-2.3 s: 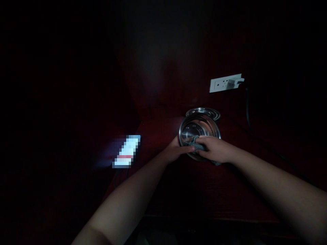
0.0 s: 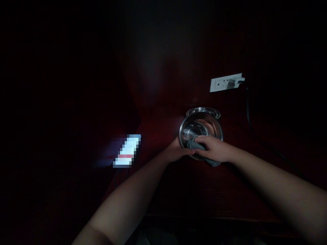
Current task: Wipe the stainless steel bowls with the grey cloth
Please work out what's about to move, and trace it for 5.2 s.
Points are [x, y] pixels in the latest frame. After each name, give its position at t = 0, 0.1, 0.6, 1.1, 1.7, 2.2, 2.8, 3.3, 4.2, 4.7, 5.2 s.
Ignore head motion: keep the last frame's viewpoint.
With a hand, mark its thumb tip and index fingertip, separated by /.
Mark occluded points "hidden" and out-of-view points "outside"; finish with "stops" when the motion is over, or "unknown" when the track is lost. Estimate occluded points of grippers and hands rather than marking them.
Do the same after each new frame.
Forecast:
grey cloth: [198, 146] [197, 146] [197, 145] [197, 147] [198, 147] [196, 135] [198, 142] [198, 149] [194, 132] [200, 137] hidden
left hand: [197, 153]/[196, 137] [197, 153]/[195, 137] [196, 152]/[194, 136] [193, 144]/[192, 133] [196, 152]/[194, 134] [195, 151]/[193, 131] [194, 152]/[194, 137] [194, 151]/[193, 137] [195, 153]/[196, 135] [195, 152]/[196, 137] [194, 150]/[192, 137]
right hand: [194, 150]/[197, 151] [194, 150]/[197, 151] [195, 149]/[197, 149] [195, 151]/[195, 149] [194, 152]/[194, 152] [195, 141]/[196, 141] [197, 146]/[196, 145] [194, 154]/[194, 154] [199, 137]/[193, 134] [201, 143]/[200, 139] unknown

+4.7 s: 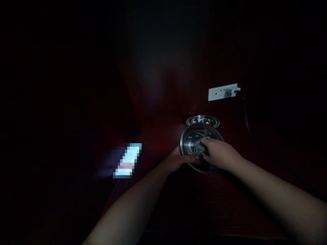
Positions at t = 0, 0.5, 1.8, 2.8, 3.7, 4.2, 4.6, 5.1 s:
grey cloth: [201, 146] hidden [198, 153] [198, 153] hidden hidden [199, 155] [197, 152]
left hand: [197, 162]/[197, 146] [196, 160]/[194, 147] [190, 147]/[191, 141] [197, 159]/[194, 144] [195, 153]/[194, 145] [199, 161]/[196, 144] stops

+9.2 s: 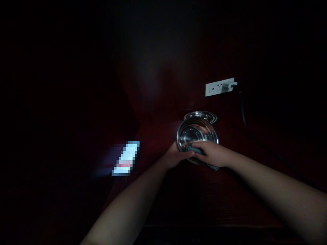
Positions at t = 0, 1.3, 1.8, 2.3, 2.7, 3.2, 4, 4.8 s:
left hand: [196, 154]/[196, 141] [195, 153]/[192, 137] [194, 152]/[190, 135] [192, 149]/[187, 135] [191, 146]/[187, 134] [197, 156]/[194, 137] [195, 153]/[192, 136] [194, 153]/[188, 133]

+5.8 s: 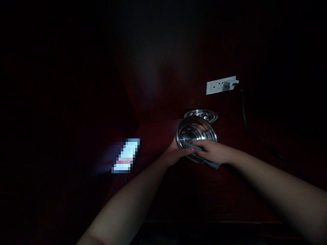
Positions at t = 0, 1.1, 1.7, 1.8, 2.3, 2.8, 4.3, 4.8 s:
left hand: [194, 151]/[186, 129] [195, 153]/[188, 130] [193, 149]/[188, 131] [192, 146]/[187, 131] [196, 155]/[191, 133] [197, 156]/[193, 136] [197, 154]/[193, 134] [195, 152]/[189, 133]

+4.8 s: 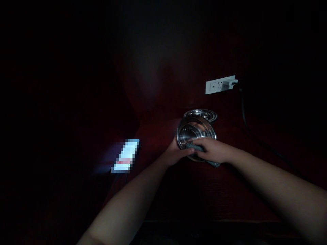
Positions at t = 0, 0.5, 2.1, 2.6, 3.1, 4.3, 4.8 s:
grey cloth: [197, 148] [197, 148] [198, 150] hidden hidden [189, 139] [193, 138]

